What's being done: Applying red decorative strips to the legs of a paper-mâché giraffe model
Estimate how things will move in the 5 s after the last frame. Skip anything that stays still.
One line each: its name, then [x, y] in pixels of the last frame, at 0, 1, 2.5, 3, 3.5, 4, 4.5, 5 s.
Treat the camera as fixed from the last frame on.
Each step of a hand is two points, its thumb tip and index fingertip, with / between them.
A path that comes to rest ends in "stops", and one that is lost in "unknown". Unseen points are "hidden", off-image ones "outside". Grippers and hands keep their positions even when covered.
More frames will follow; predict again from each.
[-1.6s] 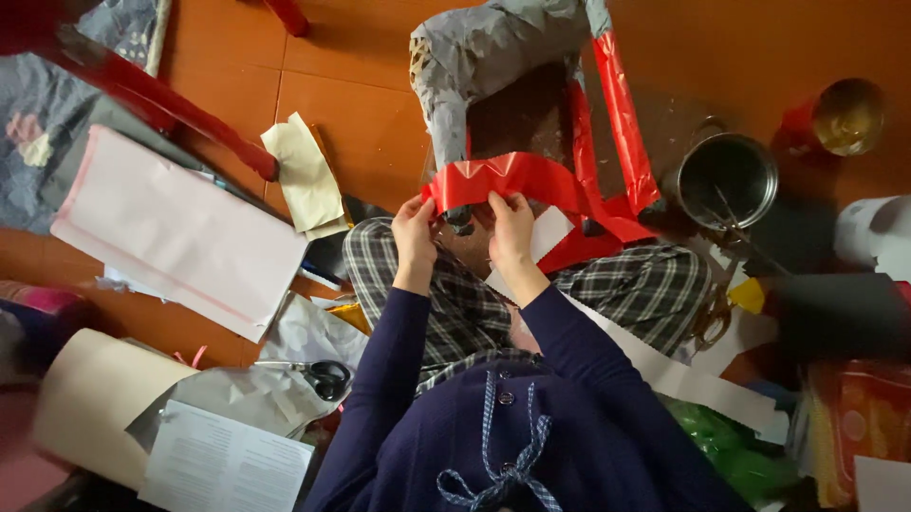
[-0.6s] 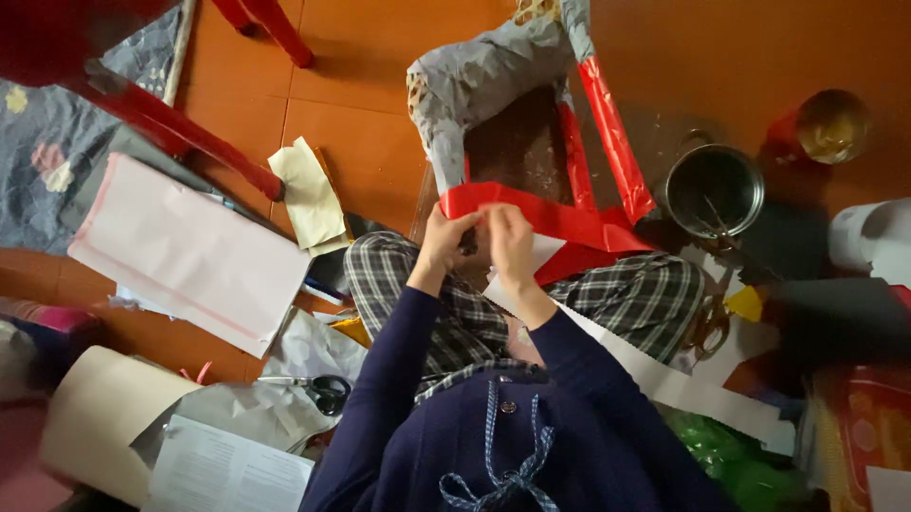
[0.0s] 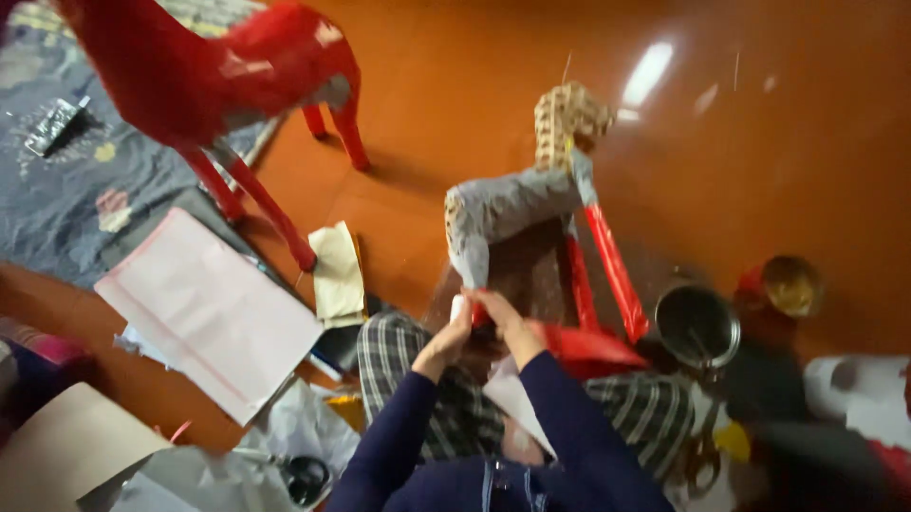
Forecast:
glossy red paper strip: [548, 338] [535, 277] [550, 303] [407, 270] [523, 278] [550, 276] [552, 285] [470, 303]
left hand: [491, 313]/[485, 298] [549, 307]/[555, 264] [498, 308]/[479, 288] [429, 246]/[406, 225] [487, 278]/[448, 265] [495, 297]/[488, 288] [493, 308]/[474, 290] [475, 299]/[432, 272]
right hand: [461, 289]/[461, 300] [498, 294]/[513, 289] [469, 284]/[470, 293] [466, 287]/[492, 262] [498, 275]/[500, 280] [620, 250]/[624, 245] [480, 301]/[492, 301] [468, 283]/[463, 291]

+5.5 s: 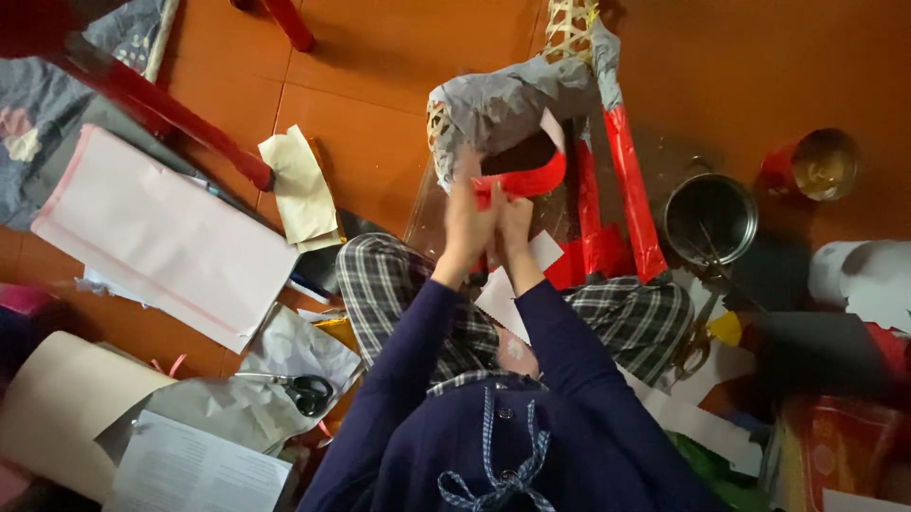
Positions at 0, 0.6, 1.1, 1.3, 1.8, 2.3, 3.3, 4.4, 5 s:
small paper-mâché giraffe with woven frame: [515, 111] [513, 105] [518, 96] [515, 96] [519, 89] [526, 93] [509, 99] outside [363, 29]
glossy red paper strip: [524, 179] [497, 168] [464, 173] [465, 175] [469, 187] [468, 186] [447, 187] [442, 53] [430, 112]
left hand: [506, 200]/[475, 158] [490, 194]/[443, 170] [482, 187]/[443, 157] [494, 191]/[453, 151] [453, 144]/[417, 116] [453, 124]/[442, 95] [438, 113]/[428, 86] [383, 178]/[358, 135] [364, 195]/[332, 163]
right hand: [484, 196]/[492, 192] [481, 170]/[496, 174] [473, 148]/[466, 149] [450, 129]/[449, 150] [461, 138]/[454, 148] [468, 161]/[460, 175] [461, 157]/[431, 194] [449, 154]/[434, 138] [411, 200]/[436, 155]

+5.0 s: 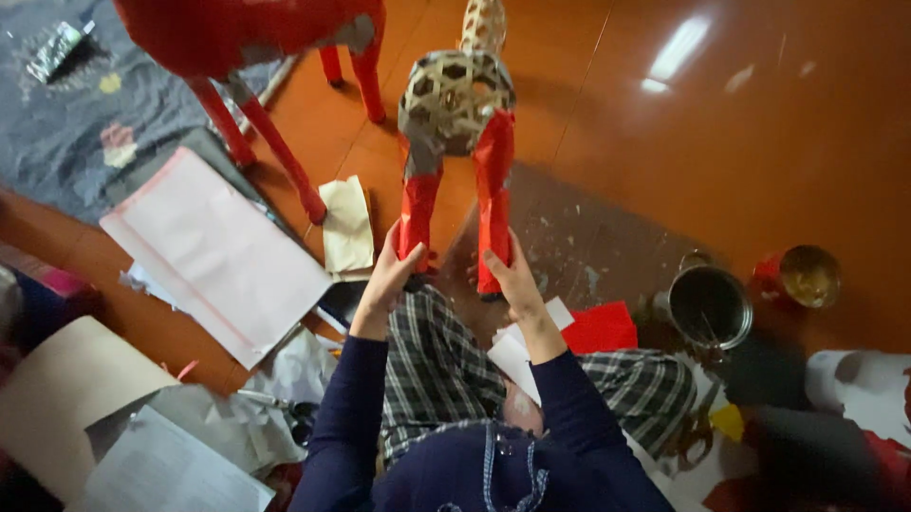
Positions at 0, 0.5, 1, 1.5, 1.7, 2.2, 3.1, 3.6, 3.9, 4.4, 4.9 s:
long white serrated paper strip: [517, 364] [517, 364] [529, 375] [536, 393] [524, 385] [568, 345] [614, 460] [597, 440] [601, 440] [580, 447] [532, 422]
left hand: [431, 246]/[405, 218] [440, 252]/[409, 215] [377, 257]/[415, 250] [515, 361]/[514, 326] [521, 359]/[523, 350] [523, 327]/[517, 336] [526, 370]/[525, 368] [520, 361]/[520, 357] [549, 377]/[565, 352] [562, 417]/[546, 410] [548, 419]/[536, 413]
right hand: [475, 253]/[495, 224] [484, 252]/[496, 228] [548, 401]/[556, 367] [533, 365]/[535, 373] [527, 356]/[529, 362] [614, 311]/[609, 295] outside/[731, 503] [635, 462]/[643, 454] [649, 457]/[647, 458] [568, 405]/[576, 424] [545, 387]/[558, 407]

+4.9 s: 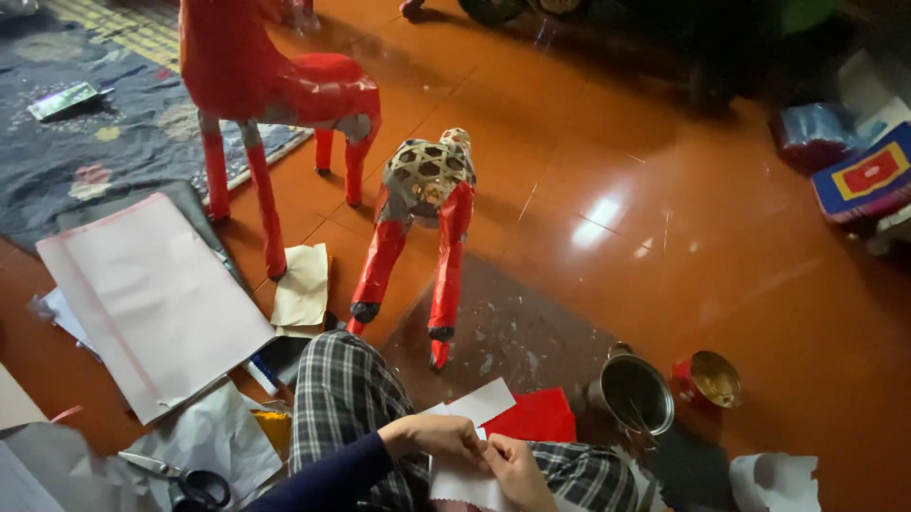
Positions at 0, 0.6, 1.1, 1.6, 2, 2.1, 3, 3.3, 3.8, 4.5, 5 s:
long white serrated paper strip: [467, 481] [458, 482] [456, 486] outside stops
white-backed red paper strip: hidden hidden hidden [529, 431] [490, 408] [489, 402] [492, 372] [497, 370] [498, 371] [502, 375] [489, 372]
thin glue brush: hidden hidden hidden hidden hidden hidden hidden [659, 416] [613, 416] [519, 355] [488, 394]
left hand: [484, 469]/[472, 467] [487, 463]/[466, 471] [463, 483]/[453, 477] [489, 397]/[491, 401] [502, 379]/[513, 358] [508, 390]/[514, 359] [468, 414]/[466, 400] [466, 413]/[467, 399] [467, 416]/[463, 407] [484, 437]/[483, 421] [465, 436]/[468, 435]
right hand: [482, 443]/[494, 466] [484, 435]/[490, 466] [479, 461]/[485, 477] [563, 404]/[552, 408] [523, 378]/[527, 368] [528, 369]/[530, 366] [653, 443]/[655, 446] [657, 447]/[658, 445] [608, 426]/[605, 422] [529, 387]/[523, 372] [498, 421]/[499, 412]

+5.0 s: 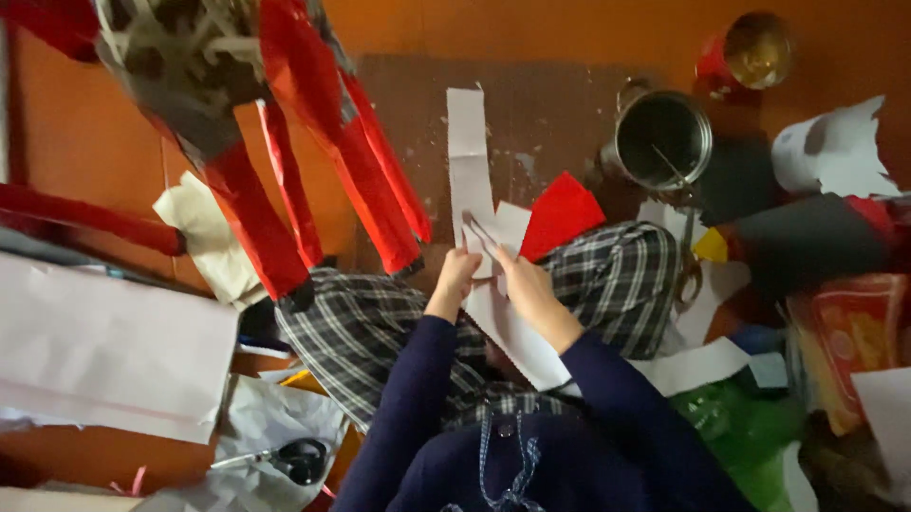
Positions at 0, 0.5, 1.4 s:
white-backed red paper strip: [471, 182] [470, 182] [469, 206]
thin glue brush: [483, 235] [495, 283] [479, 145]
left hand: [479, 260]/[481, 256] [465, 229]/[471, 224] [473, 264]/[475, 259]
right hand: [507, 261]/[503, 246] [531, 319]/[520, 298] [496, 179]/[487, 158]

